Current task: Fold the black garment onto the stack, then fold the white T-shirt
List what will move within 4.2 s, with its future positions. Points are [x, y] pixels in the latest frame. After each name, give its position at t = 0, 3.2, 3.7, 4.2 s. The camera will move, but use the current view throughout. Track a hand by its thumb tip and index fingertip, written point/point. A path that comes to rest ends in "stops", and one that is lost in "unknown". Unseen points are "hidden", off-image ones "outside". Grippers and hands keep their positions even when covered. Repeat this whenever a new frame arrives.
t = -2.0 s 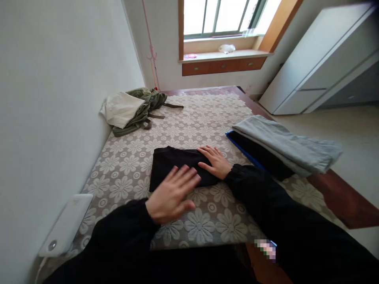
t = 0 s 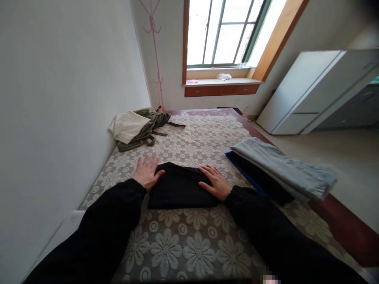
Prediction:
folded black garment: [182, 187] [203, 177] [246, 166] [314, 148]
left hand: [166, 172]/[161, 159] [150, 167]/[149, 165] [151, 168]/[147, 164] [152, 170]/[148, 164]
right hand: [200, 183]/[198, 169] [219, 175]/[216, 168] unknown

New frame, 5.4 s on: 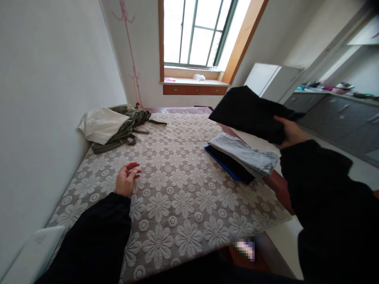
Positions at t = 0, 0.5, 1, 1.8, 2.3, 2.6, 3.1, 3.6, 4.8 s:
folded black garment: [252, 113] [248, 133] [246, 149] stops

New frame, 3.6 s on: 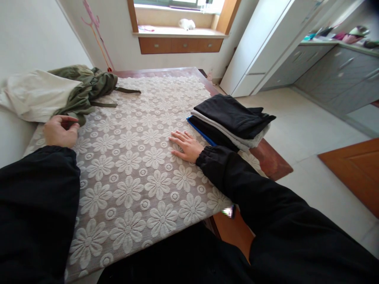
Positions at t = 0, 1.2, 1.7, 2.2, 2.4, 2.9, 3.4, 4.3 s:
white printed T-shirt: [38, 95] [38, 95] [40, 93] [62, 124] [78, 149] [119, 173] [119, 170] [117, 170]
left hand: [79, 125]/[75, 121] [93, 128]/[88, 121] [68, 118]/[57, 117] unknown

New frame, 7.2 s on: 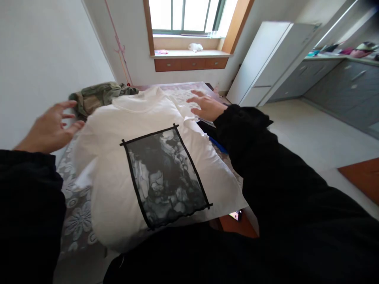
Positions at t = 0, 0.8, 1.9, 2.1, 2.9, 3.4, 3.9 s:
white printed T-shirt: [159, 162] [159, 169] [154, 175] [154, 174] [153, 173] stops
left hand: [78, 109]/[73, 107] [115, 202]/[113, 206] [94, 171]/[89, 164] [85, 166]/[72, 159] [68, 177]/[61, 165] [75, 173]/[63, 162] [85, 177]/[81, 164]
right hand: [190, 111]/[186, 105] [211, 167]/[216, 167] [195, 137]/[197, 136] [193, 137]/[195, 131] [193, 143]/[185, 134] [191, 138]/[196, 115] [200, 142]/[205, 121]

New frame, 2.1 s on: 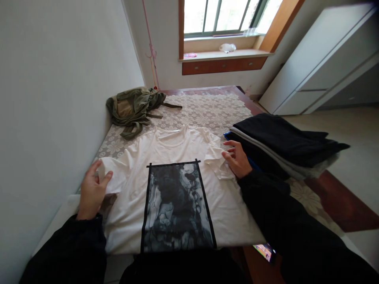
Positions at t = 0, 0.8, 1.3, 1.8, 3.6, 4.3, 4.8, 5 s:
left hand: [112, 170]/[102, 161] [97, 180]/[92, 169] [103, 177]/[95, 164] [111, 183]/[109, 168] [135, 169]/[113, 140] [142, 151]/[144, 148] [139, 147]/[139, 147] [136, 145]/[135, 144]
right hand: [222, 153]/[225, 145] [222, 159]/[213, 148] [220, 153]/[229, 127] [231, 160]/[240, 135] [217, 165]/[214, 135] [217, 145]/[212, 143] [203, 141]/[204, 140] [204, 140]/[204, 139]

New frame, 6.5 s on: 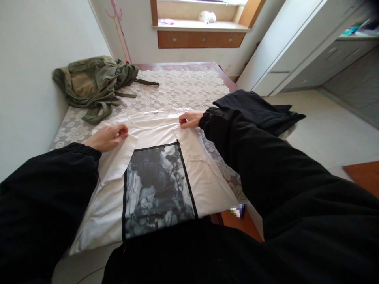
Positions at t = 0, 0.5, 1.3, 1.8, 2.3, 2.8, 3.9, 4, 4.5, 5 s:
left hand: [128, 137]/[127, 136] [139, 140]/[137, 141] [145, 137]/[148, 138] [137, 131]/[137, 123] [122, 124]/[120, 119] [117, 118]/[113, 116] [136, 129]/[132, 119] [136, 130]/[131, 118] [137, 129]/[130, 116] [137, 128]/[129, 115]
right hand: [181, 128]/[181, 127] [184, 129]/[184, 128] [175, 131]/[175, 131] [172, 135]/[169, 126] [182, 116]/[183, 108] [182, 108]/[183, 108] [173, 123]/[170, 115] [172, 124]/[170, 114] [171, 123]/[172, 111] [170, 124]/[173, 111]

